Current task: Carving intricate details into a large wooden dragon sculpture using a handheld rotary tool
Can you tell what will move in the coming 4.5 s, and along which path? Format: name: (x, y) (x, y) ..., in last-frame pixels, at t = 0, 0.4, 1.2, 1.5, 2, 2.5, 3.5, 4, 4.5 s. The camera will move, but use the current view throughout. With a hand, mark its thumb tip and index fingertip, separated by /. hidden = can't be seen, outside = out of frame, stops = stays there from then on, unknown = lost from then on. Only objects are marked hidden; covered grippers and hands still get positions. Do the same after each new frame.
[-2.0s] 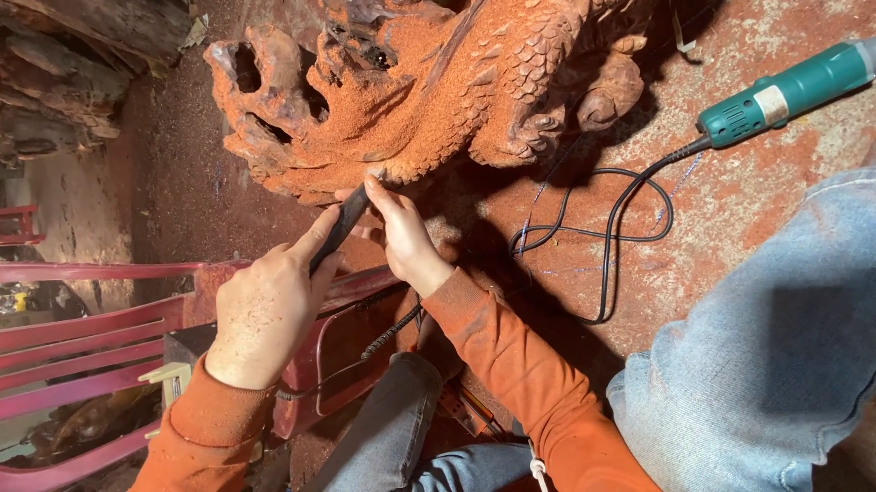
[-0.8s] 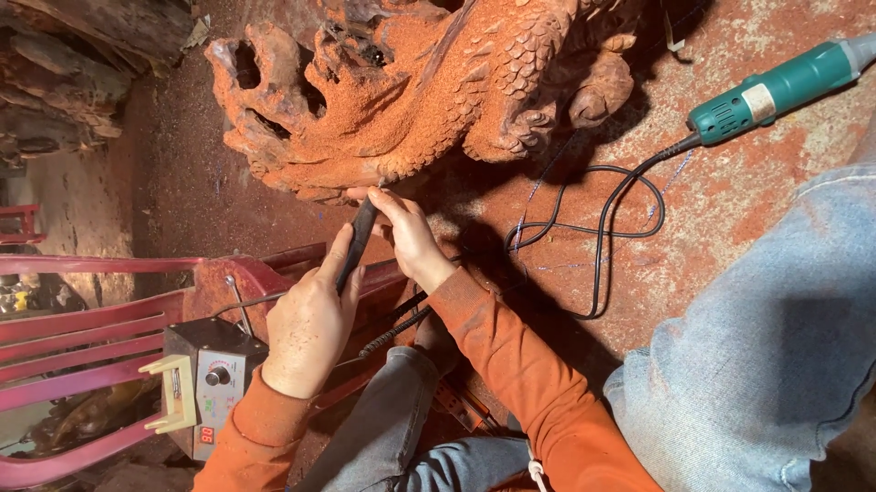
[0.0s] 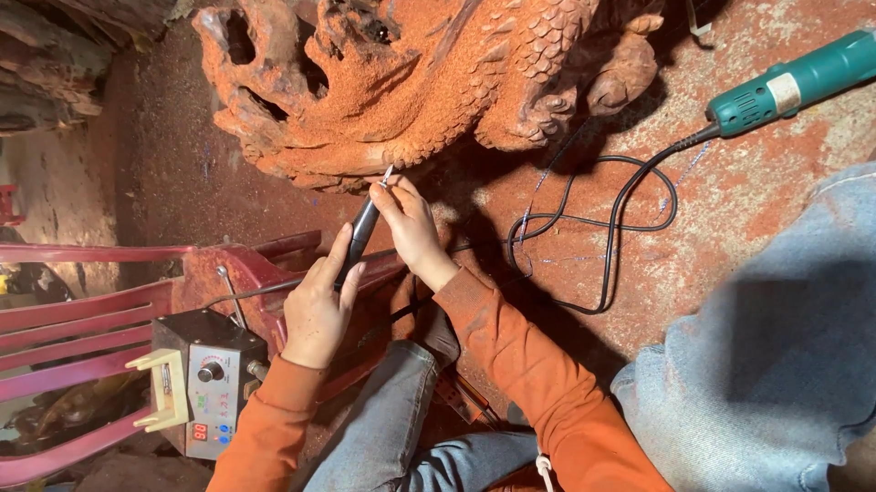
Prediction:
black rotary carving handpiece: (361, 232) (358, 233) (335, 205) (338, 210) (343, 219) (338, 226) (341, 232) (351, 232) (355, 229)
left hand: (358, 267)/(348, 225) (357, 268)/(346, 226) (322, 241)/(319, 193) (327, 248)/(320, 200) (338, 255)/(328, 207) (332, 266)/(323, 217) (337, 266)/(326, 220) (352, 265)/(336, 223) (359, 263)/(342, 220)
right hand: (372, 189)/(367, 199) (366, 192)/(360, 204) (361, 151)/(354, 180) (362, 160)/(350, 181) (362, 168)/(346, 175) (355, 173)/(335, 175) (356, 177)/(339, 183) (360, 181)/(346, 189) (363, 177)/(346, 184)

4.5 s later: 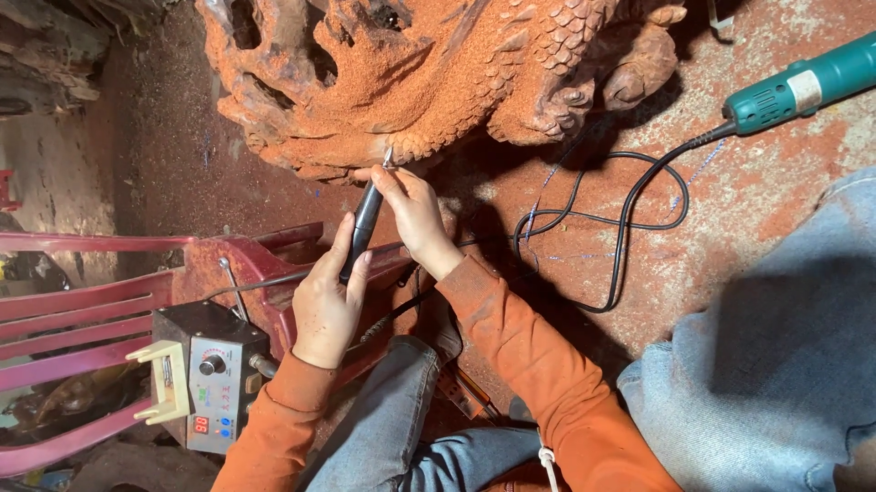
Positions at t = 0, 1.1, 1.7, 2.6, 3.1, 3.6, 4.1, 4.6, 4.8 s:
black rotary carving handpiece: (364, 223) (345, 207) (342, 208) (360, 228) (368, 229) (365, 230) (375, 230) (391, 230) (392, 228)
left hand: (367, 257)/(351, 214) (332, 250)/(329, 200) (331, 251)/(327, 199) (363, 265)/(348, 219) (372, 266)/(357, 220) (364, 270)/(350, 223) (375, 262)/(365, 221) (398, 266)/(375, 223) (398, 266)/(375, 225)
right hand: (373, 171)/(356, 178) (372, 163)/(347, 174) (372, 158)/(349, 174) (370, 175)/(356, 175) (380, 176)/(365, 177) (372, 179)/(359, 186) (385, 179)/(379, 204) (394, 182)/(395, 210) (393, 181)/(394, 207)

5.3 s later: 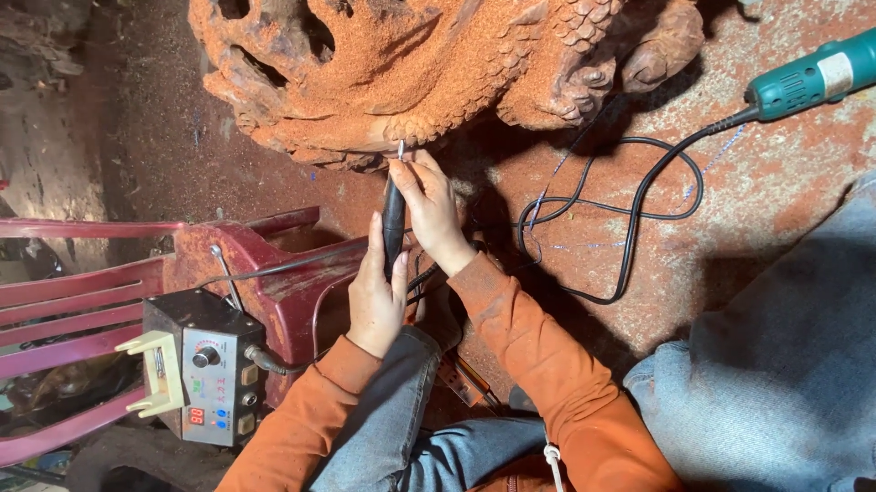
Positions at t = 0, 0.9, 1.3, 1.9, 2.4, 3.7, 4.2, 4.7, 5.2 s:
black rotary carving handpiece: (394, 219) (409, 224) (404, 226) (405, 224) (395, 225) (385, 222) (392, 221) (399, 220) (361, 202)
left hand: (402, 255)/(375, 214) (429, 263)/(392, 221) (422, 261)/(385, 220) (421, 260)/(386, 217) (403, 258)/(379, 214) (394, 265)/(367, 216) (401, 263)/(374, 215) (406, 265)/(382, 216) (353, 242)/(345, 199)
right hand: (392, 168)/(389, 196) (394, 167)/(390, 198) (389, 170)/(387, 199) (393, 167)/(386, 198) (395, 170)/(382, 198) (388, 167)/(372, 182) (390, 168)/(380, 189) (403, 166)/(383, 181) (390, 165)/(374, 185)

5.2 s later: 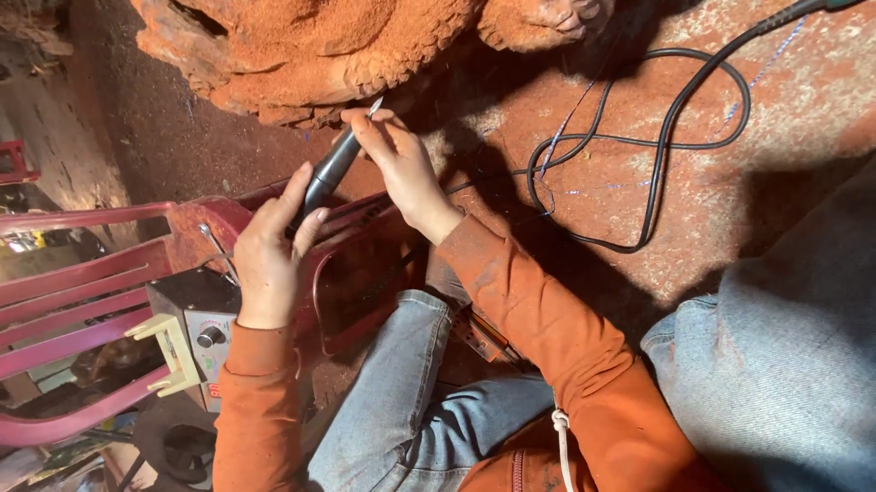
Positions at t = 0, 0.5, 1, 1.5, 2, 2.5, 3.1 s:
black rotary carving handpiece: (330, 169) (326, 169) (336, 175) (334, 178) (327, 175) (316, 166) (296, 167)
left hand: (328, 214)/(312, 167) (326, 212)/(307, 166) (338, 216)/(316, 170) (340, 218)/(316, 174) (327, 209)/(310, 165) (314, 202)/(297, 156) (290, 205)/(275, 158)
right hand: (355, 122)/(345, 148) (353, 121)/(339, 120) (356, 119)/(340, 123) (353, 119)/(338, 129) (349, 127)/(340, 141) (341, 116)/(327, 132) (317, 118)/(312, 139)

